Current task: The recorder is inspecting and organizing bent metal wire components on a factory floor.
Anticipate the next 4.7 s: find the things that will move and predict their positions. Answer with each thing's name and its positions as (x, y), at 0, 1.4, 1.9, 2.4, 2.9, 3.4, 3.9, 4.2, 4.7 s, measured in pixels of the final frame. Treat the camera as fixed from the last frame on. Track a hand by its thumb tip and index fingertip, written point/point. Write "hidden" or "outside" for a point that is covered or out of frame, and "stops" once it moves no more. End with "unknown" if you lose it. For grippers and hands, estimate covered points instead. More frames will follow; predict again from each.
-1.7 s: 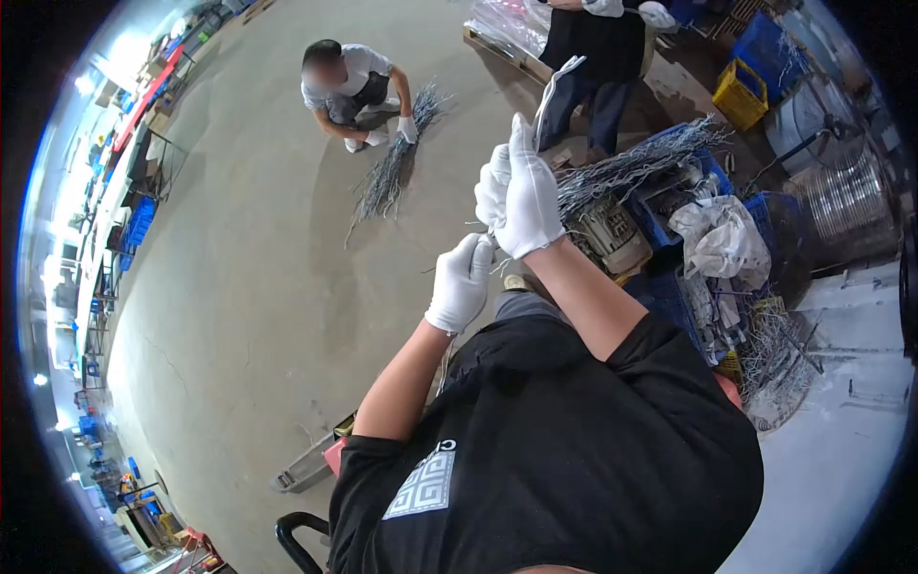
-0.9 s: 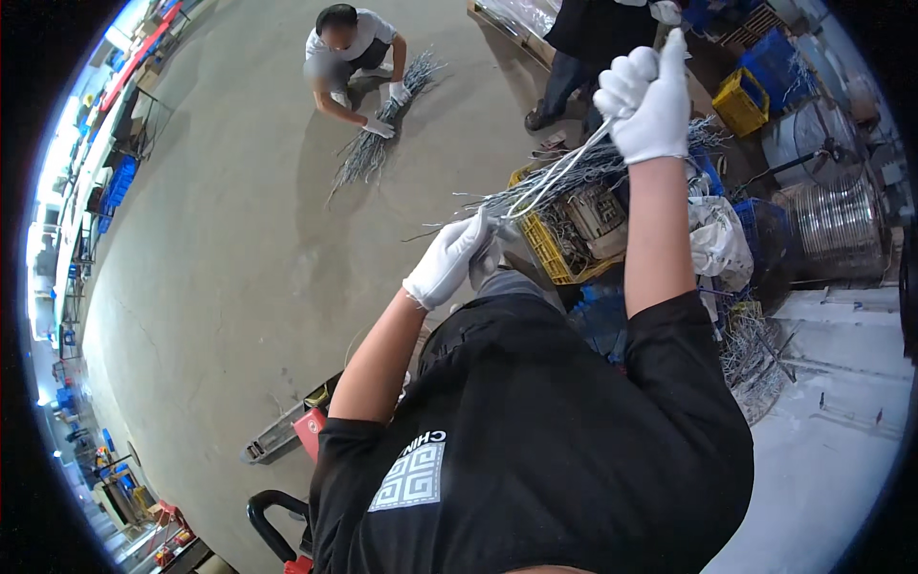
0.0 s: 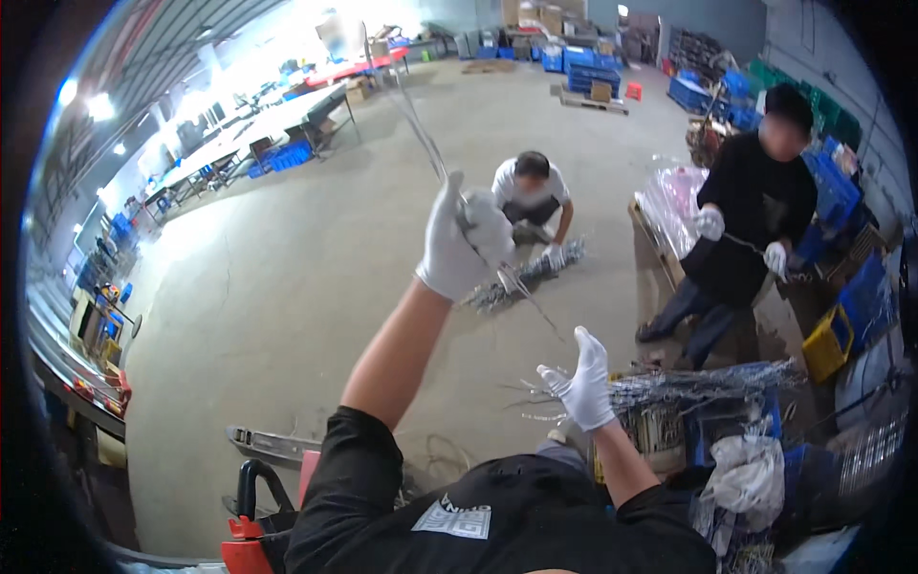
bent twisted silver wire strands: (462, 212) (492, 312) (494, 321) (516, 321) (512, 339) (513, 370) (520, 346) (529, 354) (538, 357)
left hand: (453, 173)/(460, 223) (465, 254)/(462, 251) (462, 256)/(469, 259) (515, 282)/(510, 280) (516, 342)/(514, 326) (515, 353)/(516, 339) (513, 338)/(514, 328) (532, 339)/(531, 333) (532, 351)/(534, 343)
right hand: (546, 361)/(576, 327) (563, 409)/(560, 411) (560, 423)/(549, 438) (515, 355)/(514, 340) (520, 368)/(510, 364) (523, 384)/(512, 386) (533, 374)/(525, 370) (539, 376)/(546, 356) (542, 379)/(549, 356)

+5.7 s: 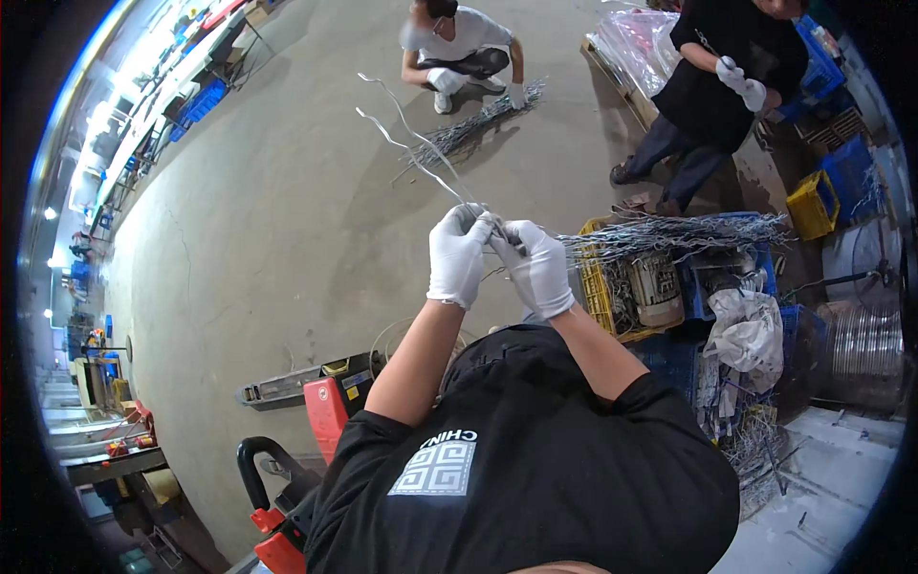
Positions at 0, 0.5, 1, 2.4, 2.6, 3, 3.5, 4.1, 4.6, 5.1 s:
bent twisted silver wire strands: (498, 227) (501, 221) (512, 211) (507, 229) (512, 227) (513, 244) (501, 275) (511, 231) stops
left hand: (484, 222)/(487, 213) (488, 215)/(487, 207) (499, 210)/(493, 208) (470, 200)/(475, 186) (481, 202)/(486, 184) (488, 217)/(486, 197) (471, 242)/(472, 217) (496, 211)/(501, 195) (486, 212)/(491, 205) (499, 224)/(499, 207)
right hand: (495, 244)/(501, 239) (504, 232)/(501, 235) (468, 168)/(466, 179) (514, 180)/(509, 156) (511, 251)/(509, 234) (529, 256)/(520, 246) (513, 277)/(506, 295) (520, 241)/(520, 236) (515, 248)/(519, 229) (515, 248)/(519, 236)

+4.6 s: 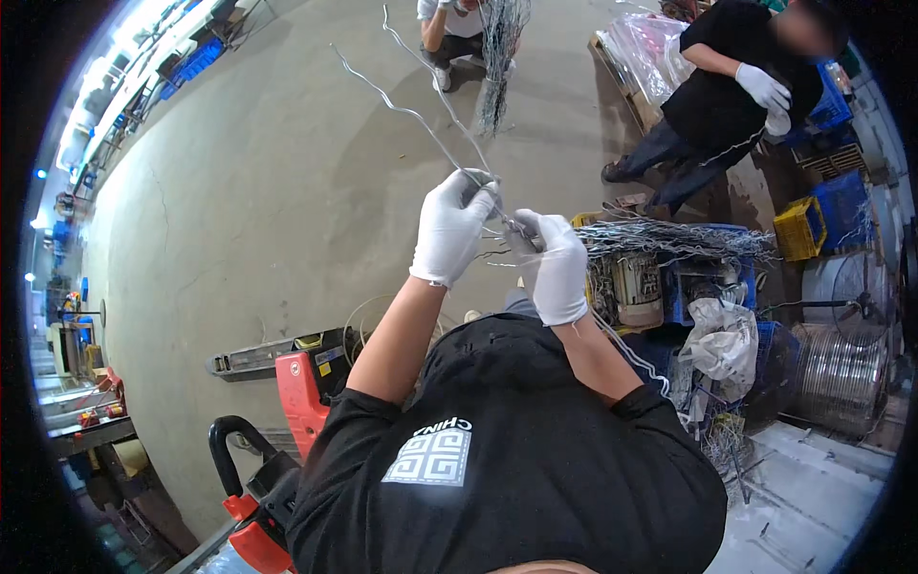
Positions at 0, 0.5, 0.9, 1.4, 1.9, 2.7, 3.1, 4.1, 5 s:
bent twisted silver wire strands: (512, 224) (513, 221) (515, 233) (515, 215) (516, 240) (503, 255) (501, 260) (488, 236) (484, 235)
left hand: (488, 193)/(493, 186) (500, 206)/(501, 188) (503, 220)/(500, 194) (508, 210)/(507, 192) (500, 208)/(503, 221) (463, 191)/(490, 203) (446, 196)/(469, 203) (438, 180)/(460, 176) (380, 176)/(412, 187)
right hand: (513, 232)/(520, 214) (511, 233)/(517, 221) (505, 232)/(509, 216) (519, 222)/(507, 230) (521, 255)/(505, 291) (497, 220)/(491, 227) (492, 225)/(489, 228) (481, 247)/(467, 243) (477, 196)/(456, 203)

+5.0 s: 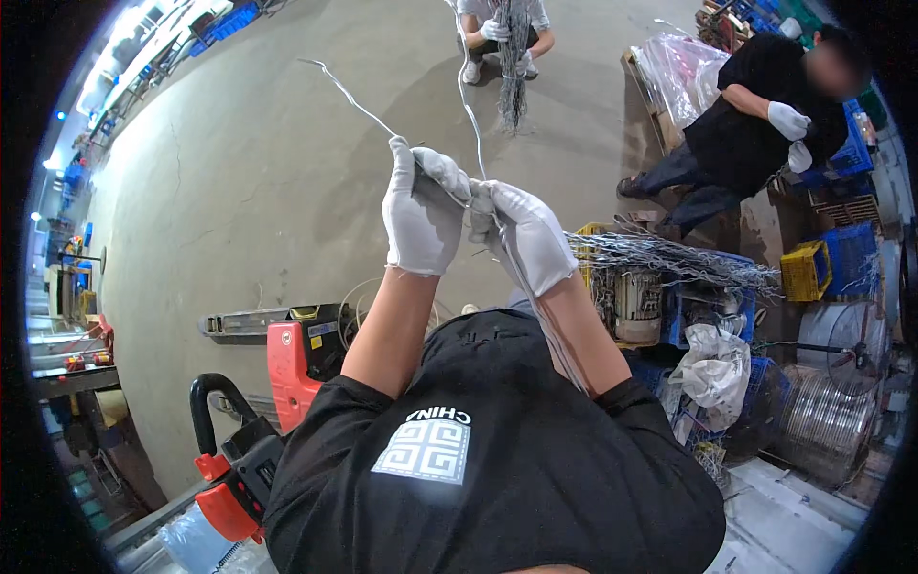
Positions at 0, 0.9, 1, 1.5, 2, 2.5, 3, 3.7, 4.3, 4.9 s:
bent twisted silver wire strands: (496, 225) (473, 240) (471, 243) (481, 248) (511, 238) (513, 233) (489, 249) (476, 237) (492, 240) (494, 233)
left hand: (401, 152)/(432, 167) (406, 160)/(421, 173) (407, 156)/(424, 171) (464, 128)/(476, 149) (477, 163)/(510, 166) (503, 198)/(520, 192) (394, 170)/(433, 207) (467, 172)/(466, 166) (388, 101)/(399, 113) (419, 62)/(429, 78)
right hand: (494, 186)/(473, 190) (475, 206)/(460, 211) (472, 211)/(457, 213) (502, 206)/(496, 192) (495, 252)/(488, 240) (535, 197)/(515, 201) (480, 214)/(465, 223) (466, 252)/(462, 222) (484, 217)/(455, 216) (497, 203)/(466, 197)

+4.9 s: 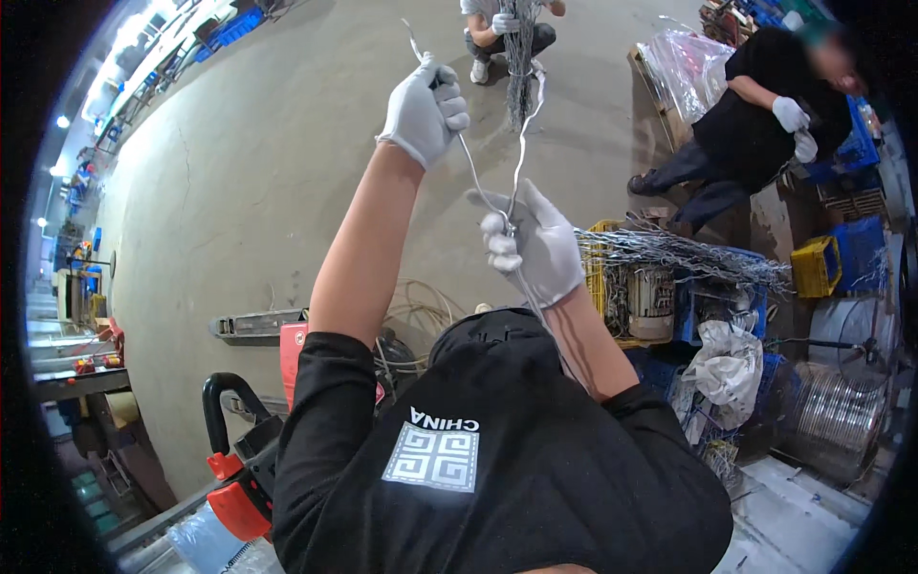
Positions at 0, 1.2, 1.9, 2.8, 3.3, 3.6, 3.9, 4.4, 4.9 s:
bent twisted silver wire strands: (509, 230) (521, 235) (507, 226) (516, 236) (480, 258) (474, 262) (464, 268) (454, 272) (445, 268)
left hand: (429, 61)/(440, 77) (504, 204)/(506, 179) (488, 204)/(502, 181) (436, 145)/(473, 173) (440, 161)/(458, 187) (434, 163)/(454, 189) (421, 171)/(443, 198) (391, 187)/(419, 212) (362, 188)/(382, 209)
right hand: (511, 200)/(481, 194) (521, 256)/(508, 209) (505, 204)/(492, 204) (510, 210)/(502, 219) (484, 240)/(474, 252) (470, 236)/(461, 247) (461, 244)/(456, 251) (446, 249)/(443, 256) (440, 238)/(435, 243)

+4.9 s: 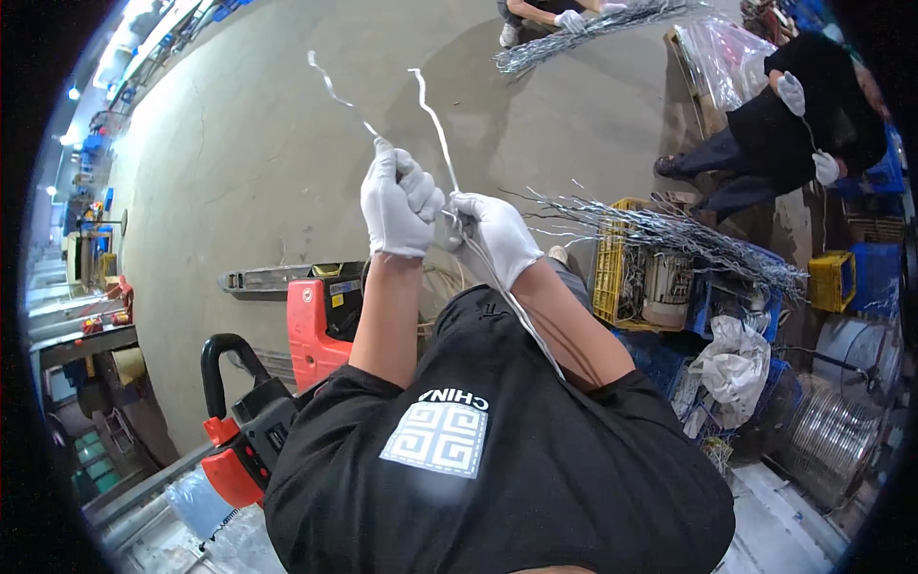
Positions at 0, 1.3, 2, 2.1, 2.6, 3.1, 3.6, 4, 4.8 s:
bent twisted silver wire strands: (462, 232) (540, 211) (532, 203) (531, 206) (537, 193) (527, 198) (508, 196) (492, 208) (522, 195)
left hand: (378, 143)/(399, 166) (518, 126)/(537, 129) (510, 156)/(521, 155) (507, 151)/(521, 153) (518, 154)/(540, 151) (512, 163)/(527, 135) (497, 159)/(514, 129) (428, 155)/(451, 157) (502, 142)/(508, 158)
right hand: (459, 199)/(454, 205) (530, 181)/(509, 189) (530, 177)/(519, 174) (510, 186)/(502, 176) (543, 186)/(524, 169) (523, 213)/(514, 181) (505, 211)/(496, 187) (501, 214)/(482, 203) (526, 201)/(523, 188)

